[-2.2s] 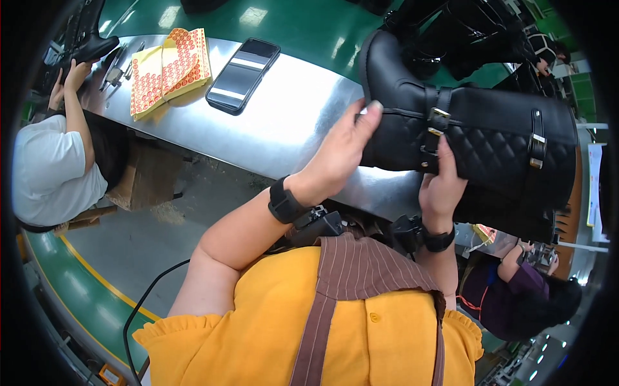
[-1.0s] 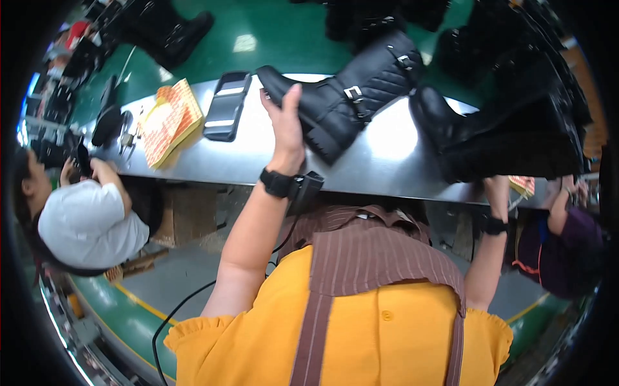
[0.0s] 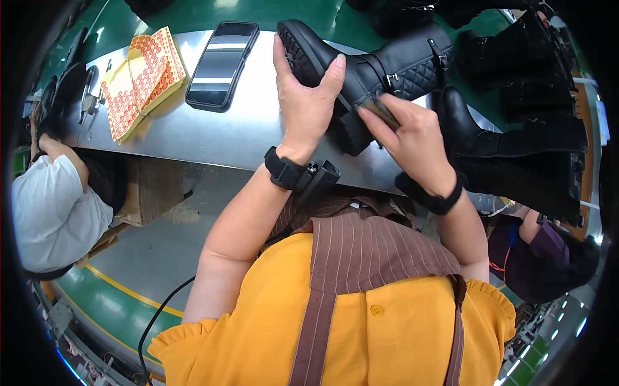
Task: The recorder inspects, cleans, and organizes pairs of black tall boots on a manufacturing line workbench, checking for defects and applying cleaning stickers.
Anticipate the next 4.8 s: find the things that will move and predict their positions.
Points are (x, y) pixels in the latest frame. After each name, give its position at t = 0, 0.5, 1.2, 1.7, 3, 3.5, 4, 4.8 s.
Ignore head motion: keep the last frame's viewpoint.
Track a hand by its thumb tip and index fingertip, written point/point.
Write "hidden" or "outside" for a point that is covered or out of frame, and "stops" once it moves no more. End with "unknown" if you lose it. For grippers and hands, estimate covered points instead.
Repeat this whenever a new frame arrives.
black quilted tall boot: (372, 77) (371, 83) (428, 89) (430, 94) (471, 95) (465, 69) (527, 132) hidden
black quilted tall boot: (513, 154) (513, 154) (513, 154) (513, 154) (513, 154) (506, 104) (590, 164) hidden
brown cleaning pad: (381, 112) (406, 162) hidden hidden hidden (486, 175) stops
small red sticker: hidden hidden hidden (493, 181) (388, 134) hidden hidden hidden
left hand: (342, 64)/(283, 43) (337, 61)/(285, 44) (304, 49)/(279, 35) (306, 49)/(281, 37) (323, 56)/(301, 32) (435, 127)/(431, 99) (461, 168)/(489, 117) (340, 33)/(337, 18)
right hand: (367, 114)/(386, 118) (396, 171)/(408, 165) (499, 186)/(501, 187) (492, 182)/(495, 184) (495, 223)/(521, 227) (443, 156)/(470, 129) (541, 217)/(570, 172) unknown

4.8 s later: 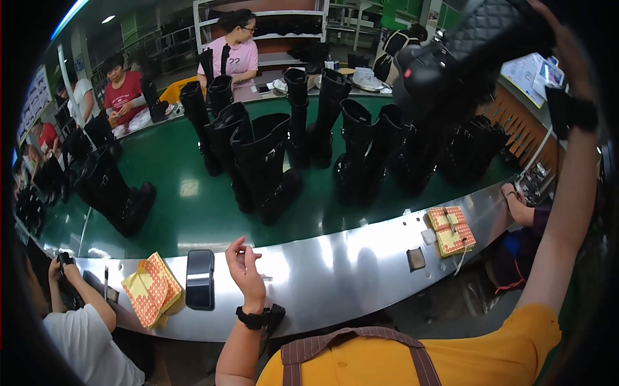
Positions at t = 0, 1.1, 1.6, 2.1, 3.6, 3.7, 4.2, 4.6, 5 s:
black quilted tall boot: (469, 53) (355, 72) (334, 100) stops
black quilted tall boot: (464, 96) (369, 63) (349, 91) stops
pair of black buckled boots: (256, 164) (256, 164) (256, 164) (251, 164) (367, 161) (364, 162) (358, 169) stops
black tall boot with crossed straps: (221, 95) (221, 95) (221, 95) (221, 95) (221, 95) (221, 95) (221, 95) (214, 128) (222, 156)
black tall boot with crossed straps: (200, 125) (200, 125) (200, 125) (200, 125) (200, 125) (200, 125) (200, 125) (191, 121) (190, 138)
left hand: (248, 249)/(244, 238) (241, 260)/(245, 260) (246, 256)/(249, 255) (269, 198)/(223, 168) (366, 195)/(341, 168) (355, 197)/(333, 169) (219, 158)/(196, 157) (214, 136)/(198, 138) (219, 160)/(202, 170)
right hand: (535, 5)/outside (358, 78)/(365, 72) (361, 66)/(362, 56) (378, 207)/(391, 203) (380, 220)/(388, 215) (375, 231)/(382, 229) (356, 257)/(362, 258) (359, 255)/(365, 257) (350, 254)/(355, 250)

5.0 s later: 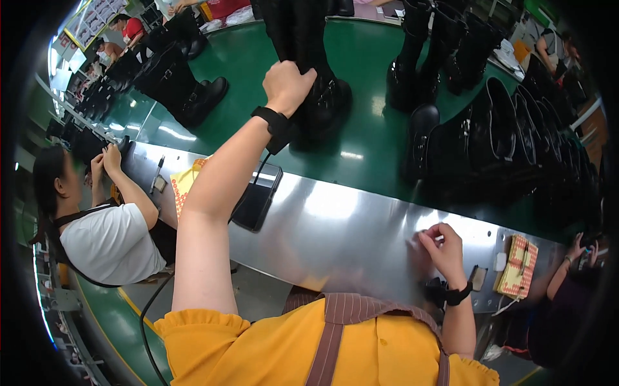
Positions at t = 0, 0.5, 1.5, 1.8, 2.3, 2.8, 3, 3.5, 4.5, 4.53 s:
black tall boot with crossed straps: (317, 68) (430, 224) (484, 285) (475, 285) (468, 274) (453, 268) (450, 263) (466, 258) (453, 260) (452, 261)
black tall boot with crossed straps: (281, 39) (356, 197) (269, 210) stops
brown cleaning pad: (478, 278) (478, 278) (478, 278) (478, 278) (489, 308) (458, 310) (431, 286) (463, 277) (461, 296) (461, 296)
white eraser block: (500, 262) (500, 262) (500, 262) (500, 262) (500, 262) (500, 262) (500, 262) (500, 262) (431, 294) (431, 293)
left hand: (316, 71)/(293, 77) (383, 249)/(374, 205) (405, 301)/(423, 277) (423, 263)/(428, 259) (419, 257)/(428, 250) (419, 263)/(395, 229) (418, 260)/(389, 230) (403, 250)/(405, 232) (414, 258)/(394, 226) (415, 258)/(394, 227)
right hand: (421, 236)/(428, 233) (362, 250)/(408, 207) (509, 314)/(508, 287) (484, 269)/(498, 263) (482, 305)/(486, 298) (445, 312)/(451, 315) (424, 288)/(433, 287) (455, 280)/(468, 277) (427, 292)/(435, 291) (427, 292)/(435, 291)

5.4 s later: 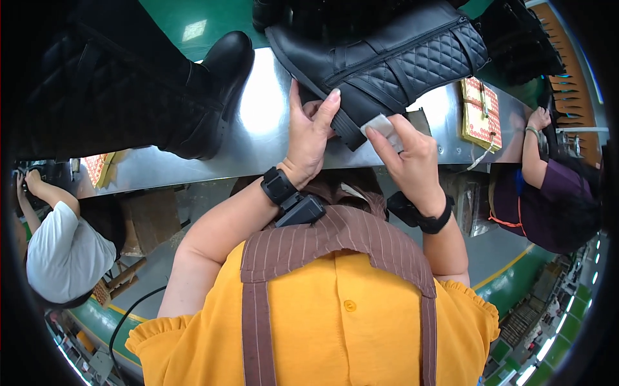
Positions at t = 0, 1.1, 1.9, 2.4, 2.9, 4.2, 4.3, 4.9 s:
black tall boot with crossed straps: (379, 69) (380, 67) (382, 53) (379, 27) (459, 75) (412, 102) (415, 100) (424, 111)
black tall boot with crossed straps: (131, 96) (131, 96) (131, 96) (131, 96) (131, 96) (185, 95) (192, 95) (184, 109)
white eraser block: (379, 129) (371, 118) hidden hidden hidden hidden hidden hidden
left hand: (334, 93)/(302, 79) (337, 96)/(303, 77) (307, 80)/(346, 82) (298, 70)/(347, 75) (353, 111)/(336, 77) (221, 121)/(233, 102) (226, 120)/(242, 101) (244, 133)/(245, 114)
right hand: (367, 128)/(380, 126) (363, 125)/(379, 127) (418, 126)/(443, 99) (437, 47)/(429, 41) (454, 86)/(447, 67) (373, 129)/(366, 111) (375, 129)/(364, 111) (358, 146)/(359, 119)

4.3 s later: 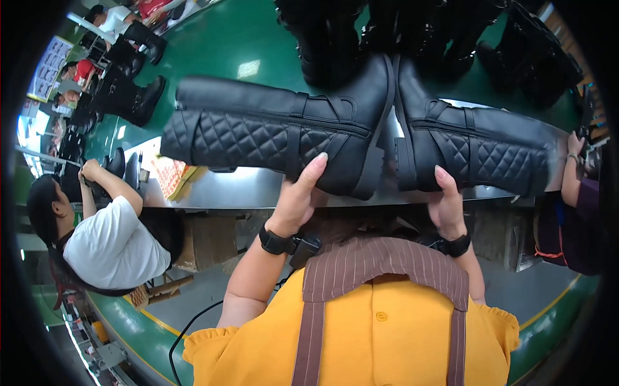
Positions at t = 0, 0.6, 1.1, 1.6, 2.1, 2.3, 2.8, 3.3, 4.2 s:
black tall boot with crossed straps: (464, 143) (471, 153) (444, 101) (429, 102) (504, 186) (549, 137) (470, 101) (464, 84) (471, 54)
black tall boot with crossed straps: (290, 133) (286, 144) (333, 95) (433, 180) (453, 218) (451, 140) (376, 73) (384, 66) (374, 31)
left hand: (320, 157)/(330, 143) (335, 169)/(334, 154) (335, 192)/(337, 161) (353, 137)/(332, 112) (381, 118)/(402, 97) (362, 122)/(395, 123) (333, 133)/(372, 125) (337, 137)/(370, 129) (336, 129)/(364, 118)
right hand: (434, 170)/(425, 155) (422, 184)/(422, 162) (410, 205)/(419, 164) (429, 159)/(442, 133) (481, 96)/(467, 68) (482, 149)/(451, 132) (487, 171)/(464, 148) (482, 164)/(457, 145) (482, 164)/(467, 144)

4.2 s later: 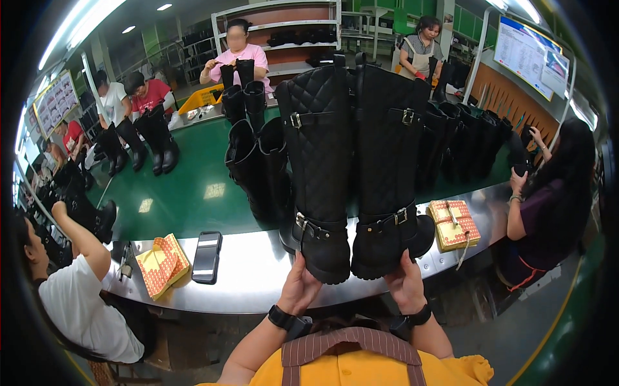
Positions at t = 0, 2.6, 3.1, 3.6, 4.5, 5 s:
black tall boot with crossed straps: (387, 174) (310, 168) (349, 194) (273, 41) (290, 110) (251, 116)
black tall boot with crossed straps: (317, 174) (372, 194) (396, 222) (315, 36) (304, 107) (259, 109)
left hand: (294, 250)/(315, 240) (254, 209)/(305, 186) (295, 222)/(350, 215) (259, 228)/(277, 223) (235, 245)/(245, 243) (238, 244)/(247, 242)

